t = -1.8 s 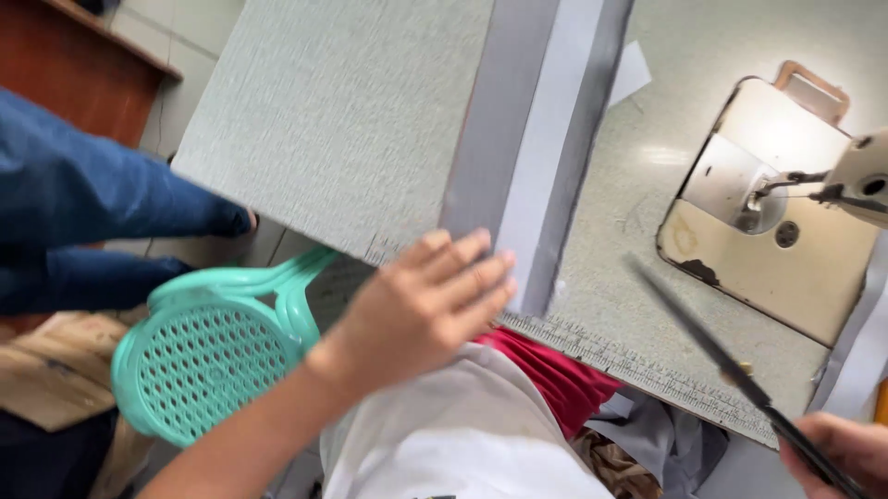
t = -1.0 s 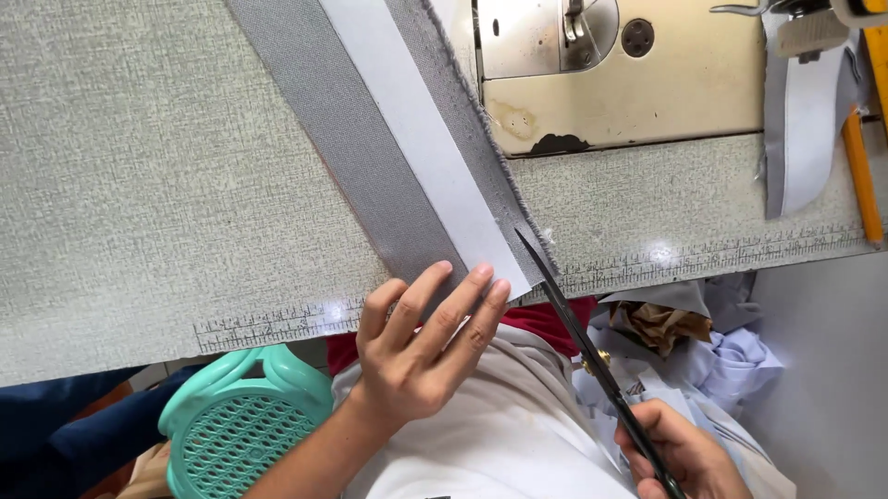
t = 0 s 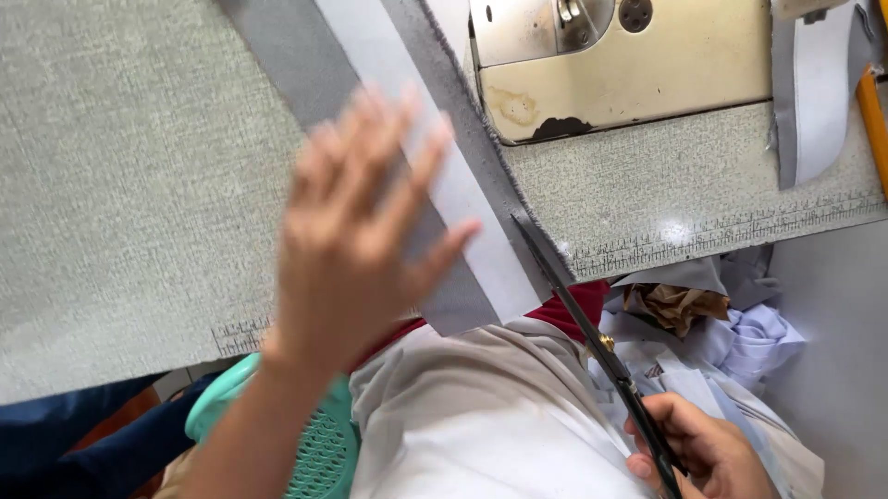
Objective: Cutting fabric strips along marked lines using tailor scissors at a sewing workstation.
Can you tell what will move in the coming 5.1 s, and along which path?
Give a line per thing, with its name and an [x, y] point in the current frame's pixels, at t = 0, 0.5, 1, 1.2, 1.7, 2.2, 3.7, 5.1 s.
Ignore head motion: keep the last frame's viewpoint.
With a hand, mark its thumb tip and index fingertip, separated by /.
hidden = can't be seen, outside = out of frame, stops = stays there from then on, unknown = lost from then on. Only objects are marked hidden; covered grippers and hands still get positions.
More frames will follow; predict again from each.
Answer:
black tailor scissors: [599, 347] [623, 361] [593, 360] [584, 346] [613, 354] [604, 347] [562, 292] [526, 287]
gray fabric strip with white band: [409, 152] [368, 183] [368, 155] [357, 145] [350, 147] [332, 130] [312, 122] [251, 119]
left hand: [481, 236]/[442, 154] [477, 264]/[369, 196] [479, 269]/[376, 192] [480, 273]/[378, 195] [459, 248]/[335, 114] [469, 255]/[350, 170] [418, 216]/[302, 108] [449, 281]/[337, 237]
right hand: [624, 460]/[629, 432] [650, 466]/[660, 431] [616, 470]/[629, 436] [605, 458]/[618, 425] [636, 467]/[644, 428] [626, 458]/[636, 422] [592, 403]/[596, 373] [549, 398]/[565, 362]

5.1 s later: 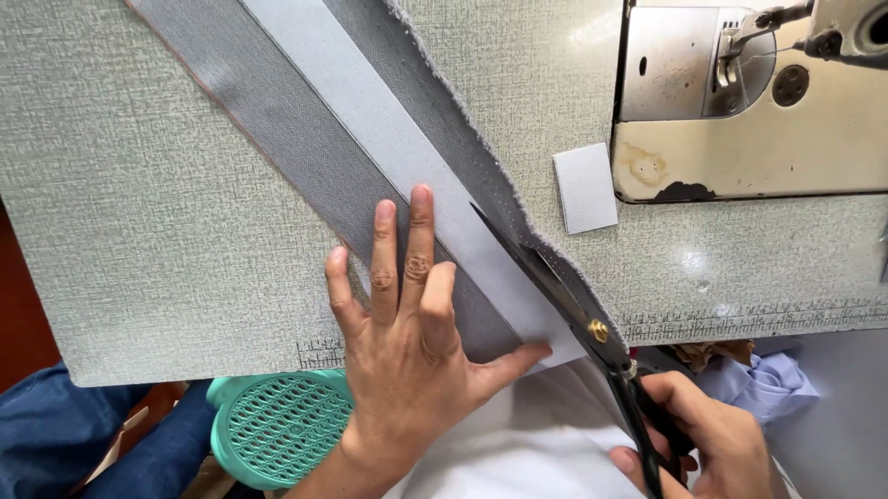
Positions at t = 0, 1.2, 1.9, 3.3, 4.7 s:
black tailor scissors: [597, 333] [600, 342] [572, 319] [571, 329] [528, 317]
gray fabric strip with white band: [388, 152] [351, 187] [336, 183] [351, 242] [355, 279]
left hand: [556, 342]/[448, 280] [498, 315]/[378, 255] [516, 345]/[398, 291] [458, 329]/[340, 231] [456, 319]/[315, 256]
right hand: [610, 450]/[631, 417] [618, 458]/[635, 425] [594, 434]/[603, 408] [597, 443]/[611, 420] [557, 438]/[572, 411]

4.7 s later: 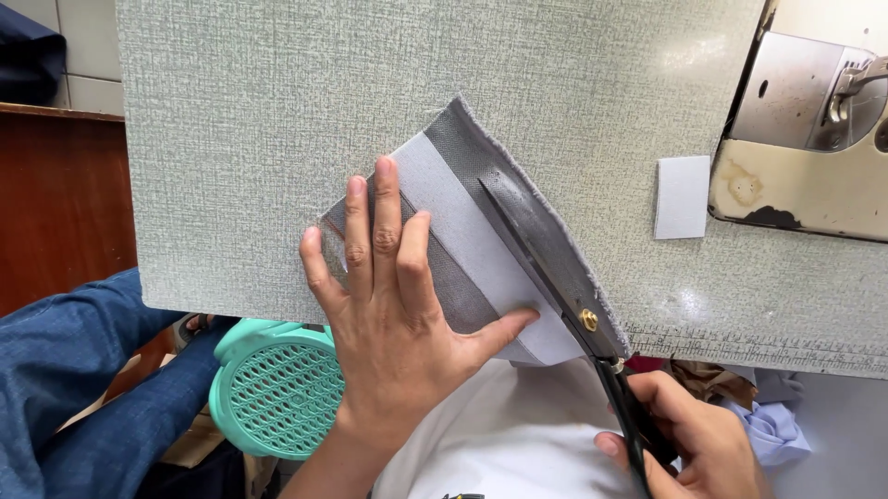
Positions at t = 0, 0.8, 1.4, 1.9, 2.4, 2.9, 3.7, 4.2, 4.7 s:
black tailor scissors: [586, 322] [559, 300] [636, 213] [683, 157] stops
gray fabric strip with white band: [465, 249] [464, 250] [467, 255] [467, 251] [537, 451] [613, 345] [302, 452] [319, 408] [391, 363]
narrow gray fabric offcut: hidden hidden [628, 166] [673, 238] stops
white rectangular interfacing scrap: [681, 197] [681, 197] [690, 197] [750, 206] stops
left hand: [543, 307]/[425, 221] [545, 311]/[431, 227] [536, 304]/[429, 219] [459, 213]/[360, 146] [220, 466]/[93, 474] [463, 310]/[469, 290] [130, 474]/[146, 460] [204, 395]/[217, 389] [416, 268]/[384, 208]
right hand: [598, 444]/[615, 420] [576, 432]/[605, 407] [636, 342]/[646, 317] [609, 385]/[688, 258] [772, 487]/[755, 473] [688, 383]/[690, 373] outside/[481, 481] [518, 403]/[517, 407] [482, 317]/[475, 269]

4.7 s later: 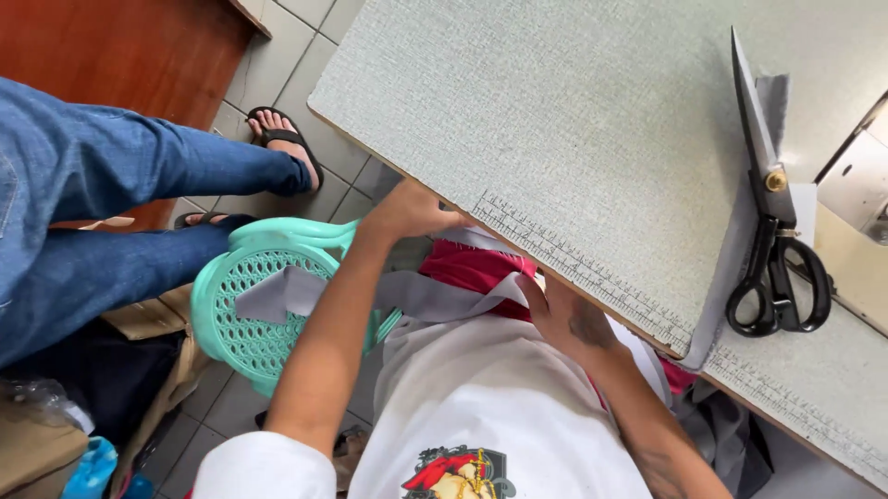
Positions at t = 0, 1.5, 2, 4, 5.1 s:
black tailor scissors: [774, 182] [736, 269] [710, 331] [725, 282] [757, 369]
gray fabric strip with white band: [409, 294] [332, 292] stops
gray fabric strip with white band: hidden [563, 72] [561, 140] [494, 88] [703, 30]
small white square interfacing scrap: hidden outside [696, 139] [786, 136] [782, 129]
left hand: [472, 222]/[467, 162] [491, 131]/[498, 122] [535, 185]/[582, 161] [620, 59]/outside [558, 258]/[591, 215]
right hand: [519, 279]/[536, 233] [745, 375]/[743, 336] [777, 445]/[725, 425] [731, 380]/[711, 369] [814, 448]/[816, 463]

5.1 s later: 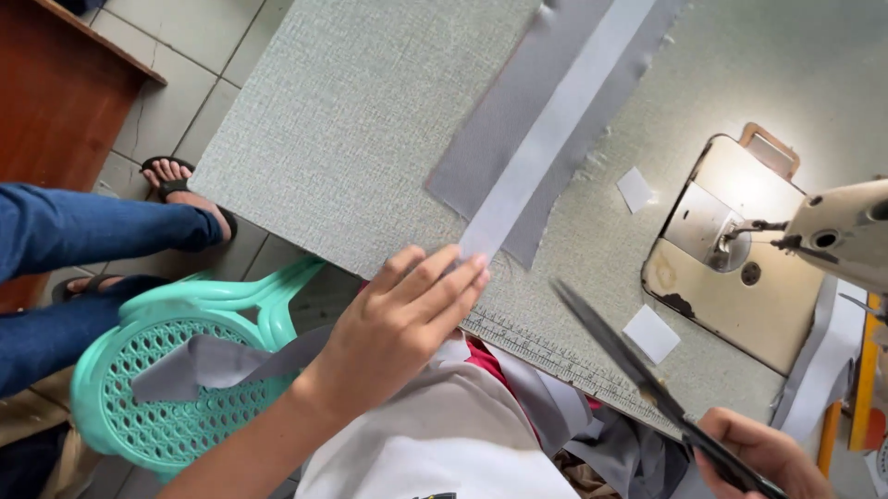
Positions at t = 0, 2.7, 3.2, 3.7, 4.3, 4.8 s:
black tailor scissors: [652, 388] hidden outside [583, 495] [563, 477] outside
gray fabric strip with white band: [555, 118] [607, 232] [597, 220] [594, 218] [614, 196] [569, 176]
left hand: [461, 322]/[485, 279] [601, 364]/[620, 351] [592, 369]/[611, 356] [588, 382]/[607, 369] [611, 367]/[621, 314] [573, 310]/[560, 202]

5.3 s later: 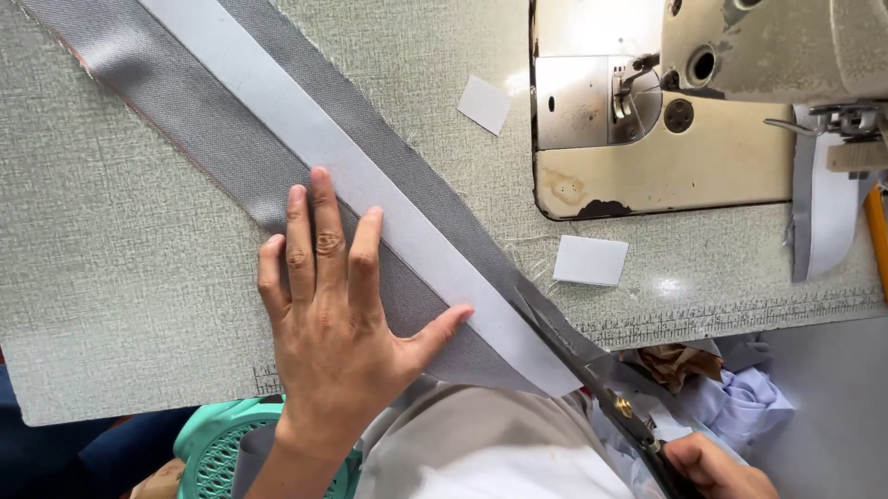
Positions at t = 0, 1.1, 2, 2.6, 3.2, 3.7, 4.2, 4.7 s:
black tailor scissors: [620, 409] [583, 364] [618, 386] [578, 364] [543, 338] [613, 369] [558, 350] [538, 342]
gray fabric strip with white band: [333, 173] [296, 150] [296, 181] [253, 164] [237, 159] [250, 194] [225, 215] [210, 213]
left hand: [471, 306]/[374, 212] [471, 302]/[367, 224] [437, 290]/[329, 190] [446, 307]/[333, 234] [458, 324]/[345, 253] [387, 282]/[266, 167] [425, 326]/[288, 250] [431, 338]/[298, 266]
right hand: [670, 495]/[661, 482] [606, 480]/[620, 433] [679, 479]/[656, 447] [608, 472]/[620, 428] [572, 447]/[585, 401] [679, 431]/[675, 452] [592, 461]/[600, 415] [569, 453]/[587, 411]

